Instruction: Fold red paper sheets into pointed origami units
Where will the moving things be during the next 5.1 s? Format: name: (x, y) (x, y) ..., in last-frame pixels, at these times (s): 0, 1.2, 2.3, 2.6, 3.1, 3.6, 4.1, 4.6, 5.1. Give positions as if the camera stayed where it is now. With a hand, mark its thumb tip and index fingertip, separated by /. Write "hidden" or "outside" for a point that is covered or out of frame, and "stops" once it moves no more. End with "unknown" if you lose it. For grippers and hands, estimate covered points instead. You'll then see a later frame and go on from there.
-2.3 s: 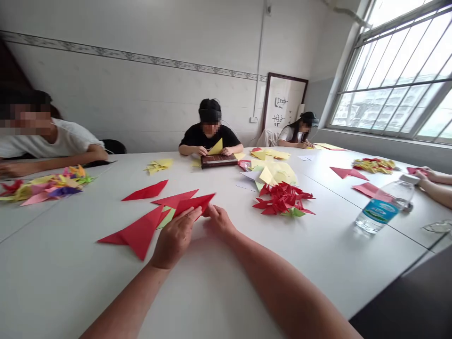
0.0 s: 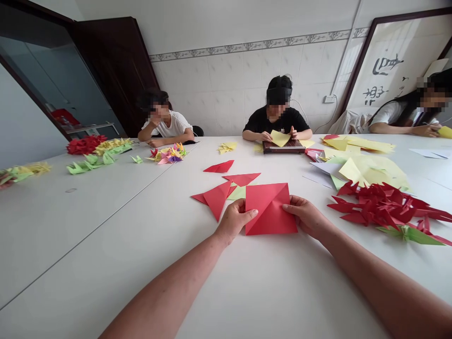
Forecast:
red paper sheet: (269, 209) (269, 208) (267, 208) (268, 208) (268, 208) (268, 209) (273, 210) (274, 206) (263, 201)
left hand: (257, 209)/(256, 205) (258, 211)/(256, 211) (252, 205)/(247, 208) (250, 204)/(246, 210) (253, 209)/(253, 205) (252, 209)/(254, 204) (248, 216)/(257, 213) (266, 228)/(264, 197) (250, 201)/(249, 207)
right hand: (281, 204)/(277, 200) (280, 203)/(278, 200) (279, 206)/(275, 203) (280, 205)/(276, 203) (281, 205)/(276, 202) (281, 204)/(278, 200) (287, 204)/(283, 201) (288, 202)/(283, 200) (291, 192)/(278, 200)

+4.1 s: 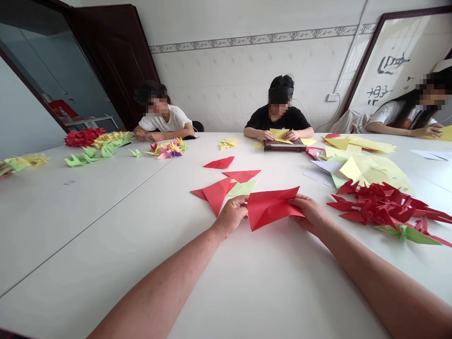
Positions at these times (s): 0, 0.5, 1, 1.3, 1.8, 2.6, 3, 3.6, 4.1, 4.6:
red paper sheet: (273, 206) (274, 202) (263, 198) (264, 203) (266, 205) (265, 205) (267, 206) (266, 205) (277, 218) (280, 213)
left hand: (248, 212)/(257, 209) (265, 224)/(265, 194) (250, 197)/(249, 203) (253, 200)/(246, 209) (253, 199)/(244, 209) (251, 201)/(234, 209) (251, 200)/(234, 208) (252, 200)/(233, 208) (258, 214)/(245, 216) (262, 209)/(255, 213)
right hand: (288, 201)/(283, 198) (288, 199)/(283, 198) (292, 189)/(278, 197) (281, 200)/(277, 198) (280, 198)/(285, 208) (279, 199)/(290, 211) (280, 198)/(288, 209) (281, 198)/(287, 208) (292, 214)/(301, 221) (297, 206)/(307, 217)

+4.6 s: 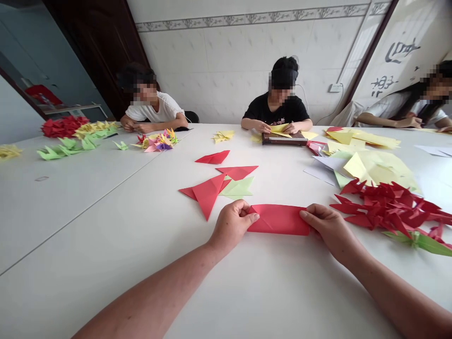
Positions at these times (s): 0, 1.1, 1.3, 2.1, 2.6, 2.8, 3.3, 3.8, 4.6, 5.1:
red paper sheet: (279, 219) (277, 228) (276, 228) (283, 228) (277, 229) (277, 229) (277, 230) (279, 229) (279, 230) (274, 239)
left hand: (258, 215)/(251, 219) (255, 223)/(245, 226) (252, 226)/(246, 224) (249, 230)/(262, 233) (244, 256)/(273, 241) (246, 259)/(275, 240) (241, 249)/(258, 247) (282, 280)/(279, 241) (278, 275)/(278, 238) (270, 246)/(264, 227)
right hand: (299, 211)/(309, 224) (298, 221)/(309, 230) (298, 221)/(307, 230) (298, 221)/(305, 227) (298, 220)/(305, 226) (299, 220)/(306, 227) (300, 221)/(307, 227) (301, 221)/(300, 214) (311, 252)/(310, 250) (302, 249)/(297, 239)

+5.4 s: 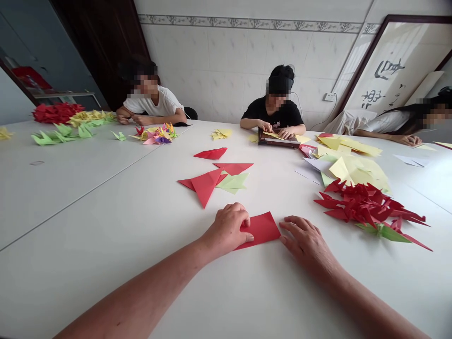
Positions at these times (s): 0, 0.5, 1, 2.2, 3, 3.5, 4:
red paper sheet: (258, 230) (255, 234) (257, 250) (270, 231) (270, 228) (279, 229) (267, 229)
left hand: (252, 236)/(248, 228) (255, 246)/(252, 221) (255, 235)/(251, 242) (252, 224)/(247, 220) (255, 223)/(250, 221) (270, 253)/(273, 221) (282, 285)/(283, 245)
right hand: (283, 235)/(279, 227) (271, 240)/(269, 237) (274, 228)/(275, 229) (292, 221)/(299, 232) (290, 218)/(297, 230) (287, 220)/(293, 229) (288, 238)/(287, 244)

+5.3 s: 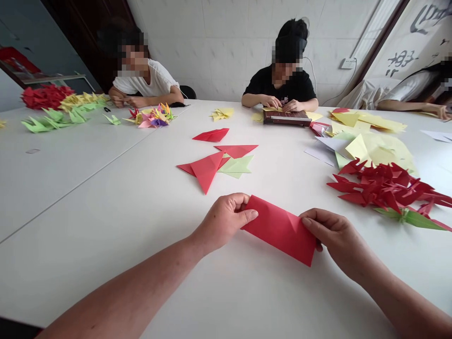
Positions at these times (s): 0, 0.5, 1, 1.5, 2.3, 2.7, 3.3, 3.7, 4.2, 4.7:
red paper sheet: (280, 229) (278, 215) (269, 225) (274, 212) (289, 250) (285, 242) (280, 236) (279, 236) (279, 236) (274, 227)
left hand: (256, 211)/(244, 219) (251, 205)/(250, 206) (232, 217)/(256, 201) (270, 217)/(279, 225) (268, 227)/(270, 228) (273, 220)/(274, 215) (272, 223)/(270, 211) (272, 221)/(273, 211) (272, 221)/(272, 210) (269, 217)/(267, 208)
right hand: (302, 217)/(299, 231) (301, 222)/(301, 226) (302, 238)/(295, 249) (301, 228)/(297, 211) (294, 231)/(293, 232) (300, 233)/(295, 234) (286, 237)/(286, 250) (284, 242)/(286, 250) (284, 242)/(281, 245) (305, 226)/(302, 208)

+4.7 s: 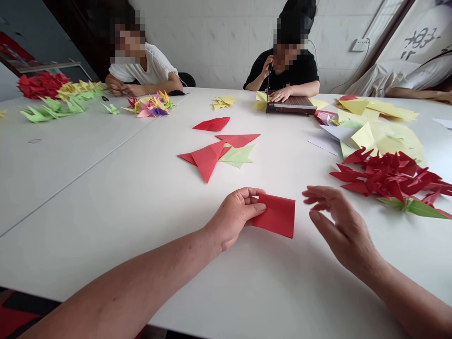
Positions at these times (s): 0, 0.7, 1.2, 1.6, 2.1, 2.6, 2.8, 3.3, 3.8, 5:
red paper sheet: (274, 215) (289, 218) (284, 221) (283, 222) (282, 224) (284, 235) (289, 237) (292, 249) (292, 227) (292, 254)
left hand: (269, 205)/(267, 196) (282, 212)/(280, 206) (273, 210)/(270, 217) (273, 210)/(269, 218) (273, 211)/(269, 220) (278, 220)/(275, 230) (282, 225)/(281, 231) (279, 232)/(273, 242) (278, 212)/(274, 222) (285, 235)/(264, 244)
right hand: (305, 213)/(302, 196) (298, 215)/(301, 227) (296, 212)/(297, 221) (296, 211)/(298, 222) (294, 213)/(296, 225) (289, 222)/(286, 219) (291, 219)/(291, 230) (287, 224)/(288, 230) (301, 210)/(302, 221) (287, 229)/(291, 241)

